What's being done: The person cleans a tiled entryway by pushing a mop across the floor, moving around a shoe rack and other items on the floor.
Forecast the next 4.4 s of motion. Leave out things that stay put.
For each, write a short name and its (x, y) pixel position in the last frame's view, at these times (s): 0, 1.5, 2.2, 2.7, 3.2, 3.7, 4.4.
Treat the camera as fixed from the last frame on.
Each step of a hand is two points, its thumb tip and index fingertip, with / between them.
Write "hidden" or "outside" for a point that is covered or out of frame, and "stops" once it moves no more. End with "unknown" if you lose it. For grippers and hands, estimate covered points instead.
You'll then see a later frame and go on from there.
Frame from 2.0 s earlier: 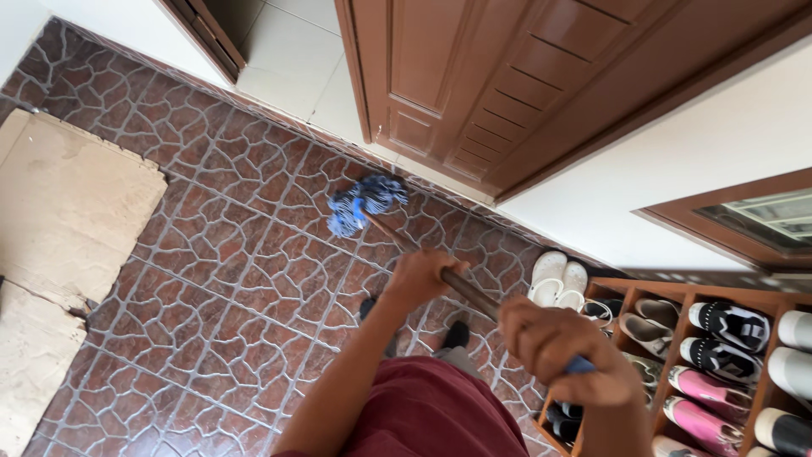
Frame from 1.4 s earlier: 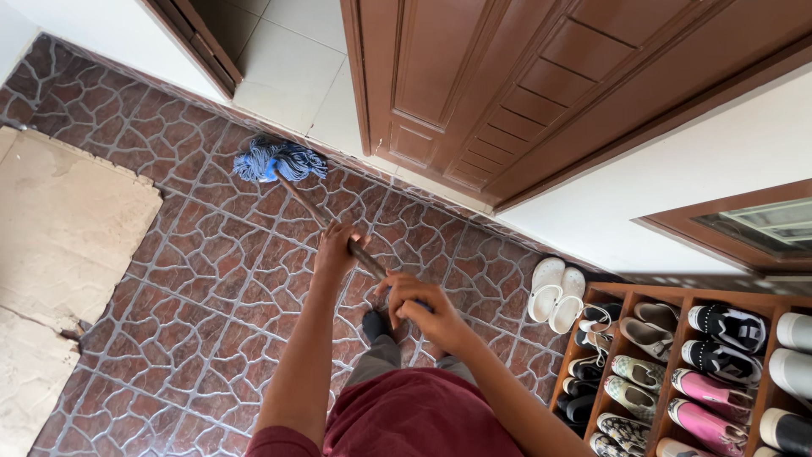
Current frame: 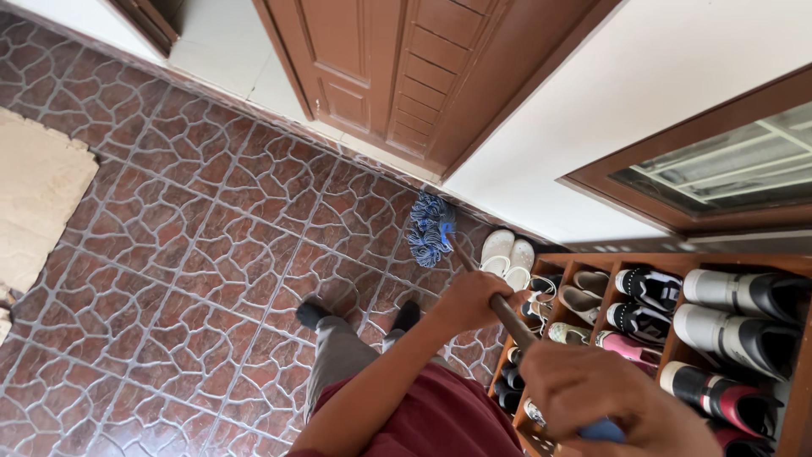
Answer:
blue string mop with brown handle: (501, 307) (148, 282) (164, 257) (279, 236) (305, 232) (216, 267) (144, 276)
left hand: (524, 299)/(496, 311) (193, 261)/(187, 270) (237, 227)/(238, 228) (334, 211)/(338, 226) (351, 215)/(348, 228) (267, 264)/(270, 252) (182, 255)/(179, 257)
right hand: (553, 448)/(583, 438) (165, 293)/(163, 313) (139, 293)/(141, 304) (236, 356)/(270, 339) (381, 300)/(406, 280) (264, 295)/(285, 279) (148, 287)/(165, 300)

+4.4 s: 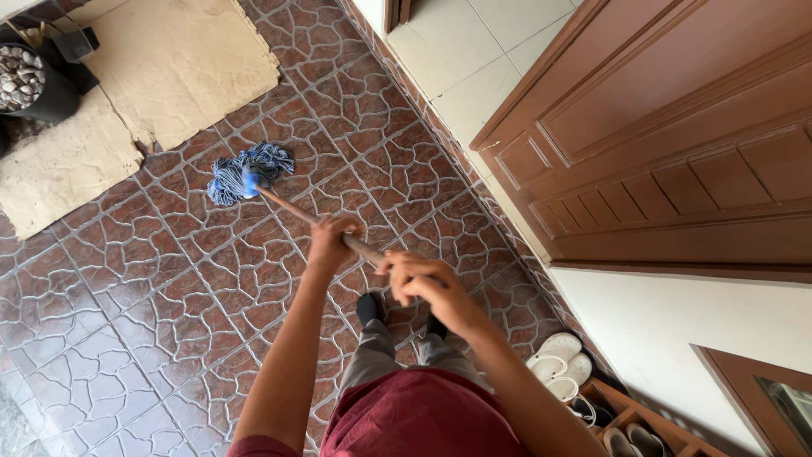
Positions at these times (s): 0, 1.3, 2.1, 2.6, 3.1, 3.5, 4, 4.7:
blue string mop with brown handle: (354, 244) (651, 349) (515, 253) (391, 179) (419, 178) (524, 245) (615, 347) (569, 303)
left hand: (360, 228)/(356, 227) (649, 348)/(614, 352) (511, 255)/(496, 261) (390, 189)/(389, 183) (427, 182)/(423, 179) (527, 247)/(519, 250) (607, 349)/(587, 349) (563, 312)/(535, 307)
right hand: (403, 281)/(408, 299) outside (643, 359)/(640, 359) (430, 229)/(426, 237) (469, 224)/(464, 239) (628, 315)/(616, 329) (701, 428)/(678, 434) outside

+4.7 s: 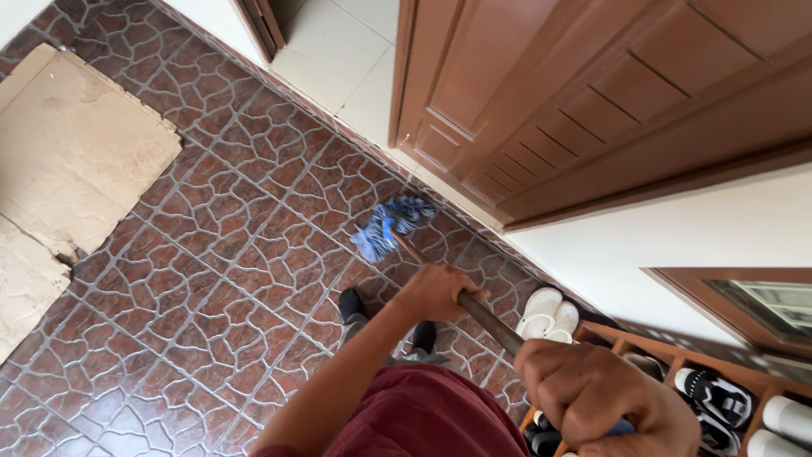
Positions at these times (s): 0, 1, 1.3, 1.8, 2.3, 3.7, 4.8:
blue string mop with brown handle: (469, 303) (304, 173) (353, 179) (533, 305) (613, 387) (411, 299) outside
left hand: (487, 301)/(463, 303) (311, 183)/(305, 160) (359, 192)/(359, 173) (534, 304)/(519, 314) (602, 385)/(572, 386) (419, 295)/(401, 295) outside
right hand: (585, 455)/(589, 452) (327, 197)/(343, 218) (412, 207)/(427, 234) (703, 435)/(705, 423) outside (490, 391)/(471, 409) outside

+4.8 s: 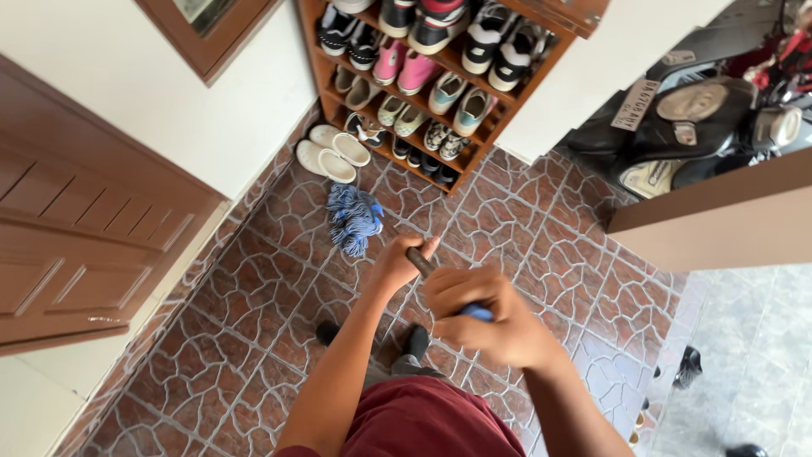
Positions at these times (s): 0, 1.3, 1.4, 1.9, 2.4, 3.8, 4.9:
blue string mop with brown handle: (415, 256) (324, 237) (325, 233) (363, 219) (427, 210) (329, 225) (355, 188)
left hand: (439, 238)/(424, 255) (340, 237)/(329, 255) (341, 236)/(329, 254) (379, 220)/(361, 240) (435, 209)/(414, 223) (346, 231)/(335, 244) (388, 193)/(369, 209)
right hand: (438, 331)/(445, 330) (400, 216)/(406, 239) (399, 211)/(407, 235) (436, 211)/(446, 236) (486, 220)/(478, 231) (409, 192)/(412, 220) (372, 191)/(373, 217)

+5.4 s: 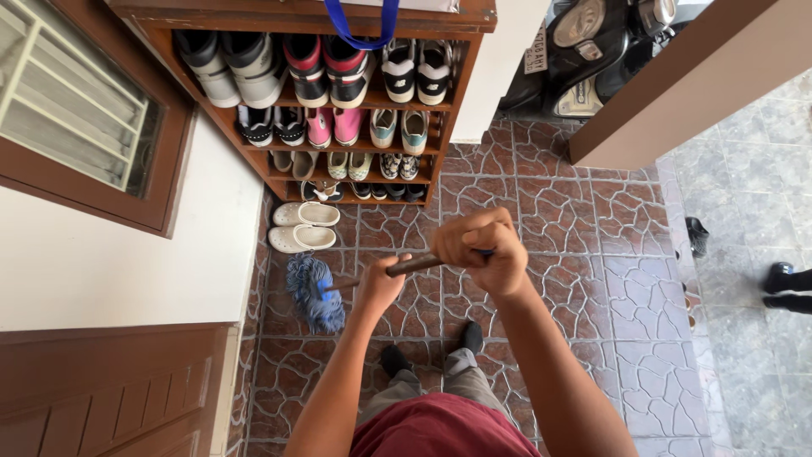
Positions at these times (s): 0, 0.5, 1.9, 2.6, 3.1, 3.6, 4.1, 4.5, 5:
blue string mop with brown handle: (395, 270) (369, 300) (414, 254) (385, 300) (400, 259) (409, 246) (379, 273) (345, 300) (361, 260)
left hand: (407, 256)/(402, 276) (379, 288)/(374, 309) (420, 243)/(410, 266) (387, 299)/(380, 311) (405, 249)/(397, 273) (418, 237)/(412, 259) (392, 262)/(388, 275) (358, 290)/(354, 311) (373, 250)/(373, 274)
right hand: (477, 234)/(484, 263) (452, 244)/(459, 270) (497, 231)/(508, 253) (454, 235)/(464, 262) (469, 229)/(478, 255) (486, 222)/(494, 248) (458, 223)/(468, 250) (407, 230)/(419, 257) (431, 197)/(446, 225)

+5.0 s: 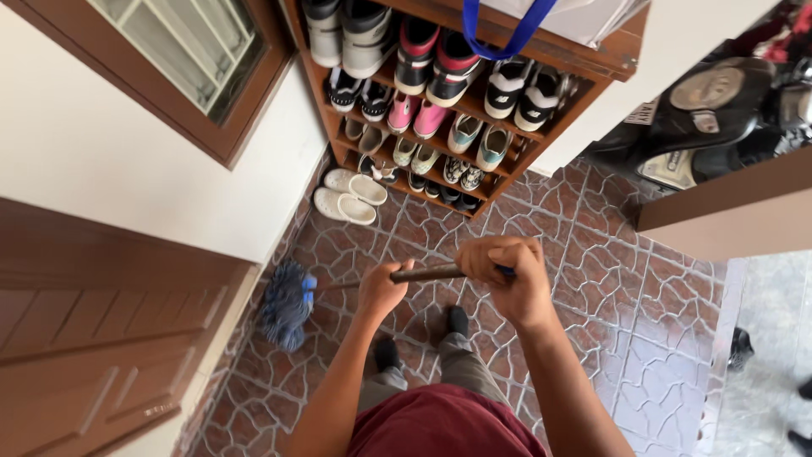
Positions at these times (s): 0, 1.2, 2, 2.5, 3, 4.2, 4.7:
blue string mop with brown handle: (400, 275) (414, 273) outside (261, 444) (327, 319) (296, 401) outside
left hand: (412, 262)/(402, 284) (424, 251)/(419, 271) (284, 408)/(283, 425) (283, 391)/(280, 395) (352, 277)/(348, 285) (324, 352)/(332, 363) (279, 437)/(279, 440)
right hand: (500, 254)/(503, 286) (523, 252)/(530, 261) (272, 424)/(299, 427) (289, 442)/(312, 430) (387, 341)/(398, 333) (340, 375)/(371, 363) outside

